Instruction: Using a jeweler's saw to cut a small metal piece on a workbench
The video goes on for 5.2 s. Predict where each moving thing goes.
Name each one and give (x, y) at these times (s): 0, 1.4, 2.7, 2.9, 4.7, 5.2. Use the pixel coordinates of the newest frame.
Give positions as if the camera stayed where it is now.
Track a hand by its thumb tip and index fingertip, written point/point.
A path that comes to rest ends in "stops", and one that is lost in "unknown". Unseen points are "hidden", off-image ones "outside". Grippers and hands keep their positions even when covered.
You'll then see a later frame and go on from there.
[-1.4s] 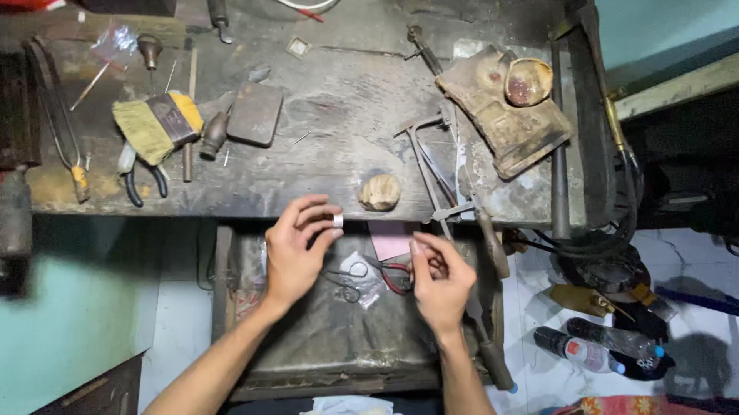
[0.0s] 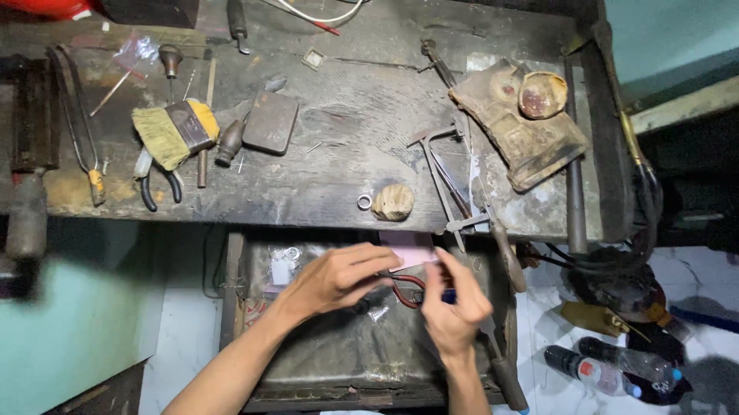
jeweler's saw: (468, 202) (440, 213) (470, 236) (475, 234) (455, 239) (453, 239)
white wax candle stick: hidden (329, 229) (247, 128) stops
small clear plastic bag: (375, 304) (375, 304) (380, 267) (363, 270) (461, 31) hidden
left hand: (389, 286)/(398, 262) (298, 254)/(310, 237) (366, 274)/(364, 272) (358, 278)/(363, 244) (444, 26)/(422, 13) unknown
right hand: (431, 265)/(439, 251) (421, 285)/(417, 258) (451, 293)/(456, 275) (451, 290)/(458, 271) (444, 296)/(449, 278) (444, 294)/(449, 279)

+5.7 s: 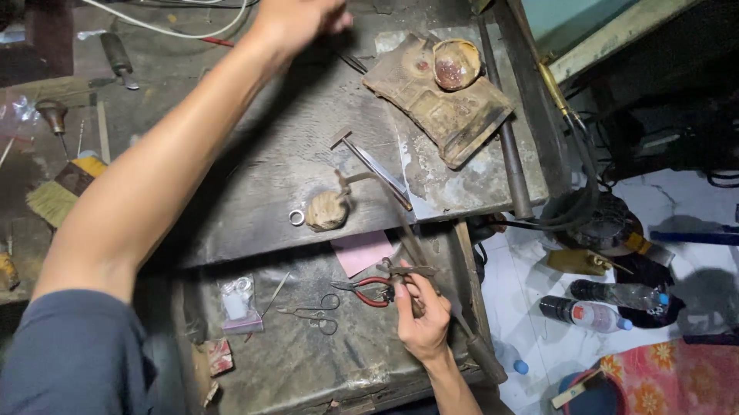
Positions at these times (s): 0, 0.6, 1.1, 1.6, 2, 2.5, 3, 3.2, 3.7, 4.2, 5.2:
small silver ring: (297, 217) (297, 217) (297, 217) (297, 217) (297, 217) (297, 217) (297, 217) (299, 210) (300, 209) (288, 199) (287, 199)
jeweler's saw: (402, 228) (427, 215) (409, 215) (390, 218) (321, 248) (350, 239) (389, 221) (396, 212) (360, 229) (349, 225) (381, 225)
white wax candle stick: (139, 164) (139, 164) (139, 164) (141, 173) (295, 270) (125, 157) (113, 122) stops
flat rectangular metal tin: (171, 150) (171, 150) (171, 150) (171, 150) (171, 150) (171, 150) (171, 150) (171, 150) (171, 150) (171, 150) (146, 36)
left hand: (342, 3)/(340, 22) (314, 310)/(319, 287) (261, 256)/(241, 257) (157, 202)/(142, 192) (282, 293)/(295, 281) (139, 190)/(134, 182) (232, 185)/(219, 172) (295, 219)/(297, 202) (298, 216)/(295, 206) (287, 211)/(288, 194) (137, 58)/(155, 38)
right hand: (399, 286)/(402, 269) (403, 283)/(416, 251) (385, 298)/(411, 251) (374, 303)/(395, 256) (338, 320)/(341, 294) (354, 320)/(367, 285) (377, 301)/(398, 261) (377, 302)/(402, 258) (360, 303)/(360, 285) (354, 288)/(354, 275) (380, 294)/(382, 282)

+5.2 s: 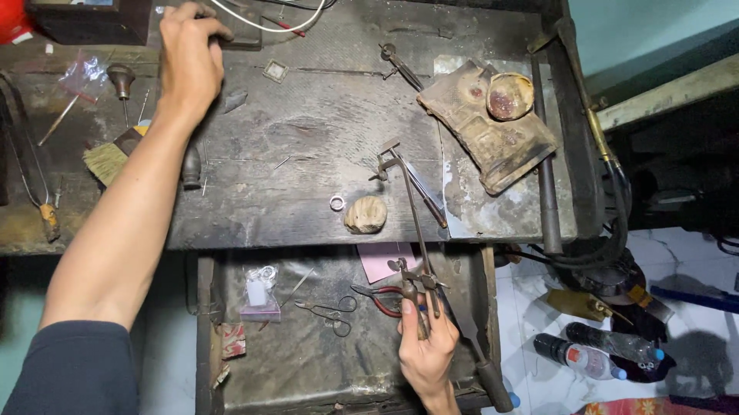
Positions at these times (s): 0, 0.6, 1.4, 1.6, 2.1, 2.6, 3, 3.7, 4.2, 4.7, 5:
jeweler's saw: (417, 240) (409, 242) (416, 247) (414, 243) (412, 239) (407, 226) (374, 224) (363, 221) (351, 222) (347, 212) (351, 219)
red-handled needle file: (271, 21) (298, 72) (319, 111) (226, 139) (212, 164) stops
left hand: (210, 47)/(231, 30) (322, 60)/(317, 51) (306, 165)/(300, 177) (225, 198)/(230, 208) (335, 217)/(335, 186) (345, 210)/(341, 197) (342, 211)/(341, 204) (338, 206)/(336, 205) stops
right hand: (407, 306)/(411, 295) (404, 314)/(408, 299) (410, 320)/(422, 299) (408, 320)/(422, 295) (405, 321)/(425, 290) (390, 305)/(399, 284) (372, 299)/(385, 267) (367, 278)/(365, 265) (363, 279)/(362, 265) (359, 275)/(361, 253) (359, 275)/(360, 253)

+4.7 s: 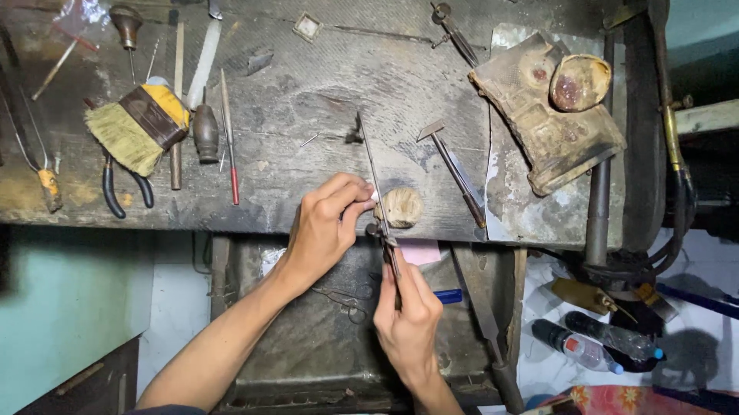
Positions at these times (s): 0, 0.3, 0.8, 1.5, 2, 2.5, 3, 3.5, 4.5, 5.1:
jeweler's saw: (381, 207) (387, 218) (381, 209) (382, 208) (395, 221) (387, 217) (389, 239) (387, 212) (401, 243) (400, 224)
left hand: (368, 199)/(368, 201) (368, 199)/(369, 200) (367, 199)/(368, 200) (366, 200)/(368, 201) (368, 203)/(372, 201) (370, 208)/(367, 209) (368, 206)/(368, 209) (365, 205)/(366, 211) (366, 207)/(361, 216) (367, 207)/(372, 202)
right hand: (390, 279)/(394, 256) (391, 281)/(394, 257) (388, 279)/(393, 251) (389, 275)/(391, 251) (400, 292)/(402, 271) (392, 284)/(395, 267) (397, 304)/(396, 293) (390, 280)/(390, 260) (401, 306)/(401, 283) (401, 298)/(403, 276)

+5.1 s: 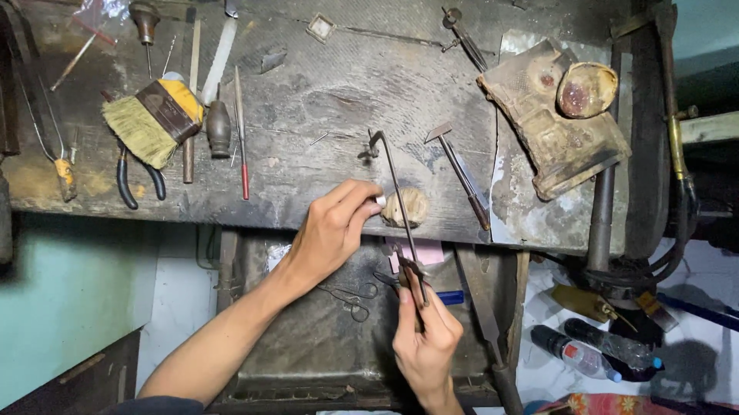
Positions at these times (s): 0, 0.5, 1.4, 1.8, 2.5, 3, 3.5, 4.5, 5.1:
jeweler's saw: (405, 222) (401, 208) (393, 210) (396, 220) (397, 216) (403, 238) (397, 210) (405, 235) (400, 236)
left hand: (374, 205)/(379, 200) (377, 205)/(368, 210) (373, 204)/(374, 206) (372, 203)/(372, 210) stops
right hand: (405, 296)/(407, 273) (399, 278)/(402, 256) (397, 283)/(397, 260) (400, 292)/(400, 267) (398, 287)/(398, 265) (403, 303)/(403, 282) (397, 281)/(396, 261) (400, 297)/(399, 278) (394, 297)/(395, 278)

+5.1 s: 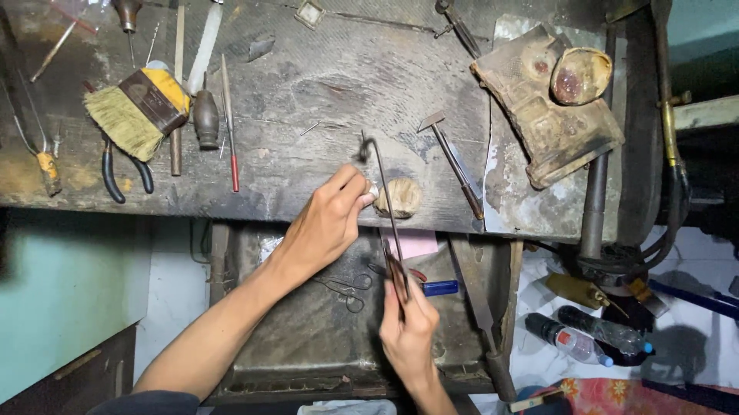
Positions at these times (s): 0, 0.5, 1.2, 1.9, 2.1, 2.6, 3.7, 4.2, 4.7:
small silver ring: (373, 191) (374, 192) (374, 190) (366, 194) (358, 200) stops
jeweler's saw: (393, 225) (396, 216) (432, 236) (451, 233) (450, 233) (458, 231) (430, 244) (402, 250) (397, 250)
white wax candle stick: (204, 48) (204, 48) (204, 48) (204, 48) (204, 48) (204, 48) (369, 223) (377, 248) (373, 271)
left hand: (361, 193)/(362, 203) (363, 193)/(361, 203) (364, 193)/(360, 202) (365, 204)/(363, 181) (348, 208)/(359, 194) (263, 173)/(265, 136) (355, 234)/(361, 204) (366, 253)/(376, 246) (371, 262)/(383, 262)
right hand: (388, 286)/(389, 267) (390, 279)/(391, 257) (404, 293)/(410, 284) (417, 293)/(428, 281) (416, 294)/(427, 281) (419, 298)/(433, 282) (398, 305)/(419, 298) (389, 305)/(403, 297) (387, 305)/(402, 296)

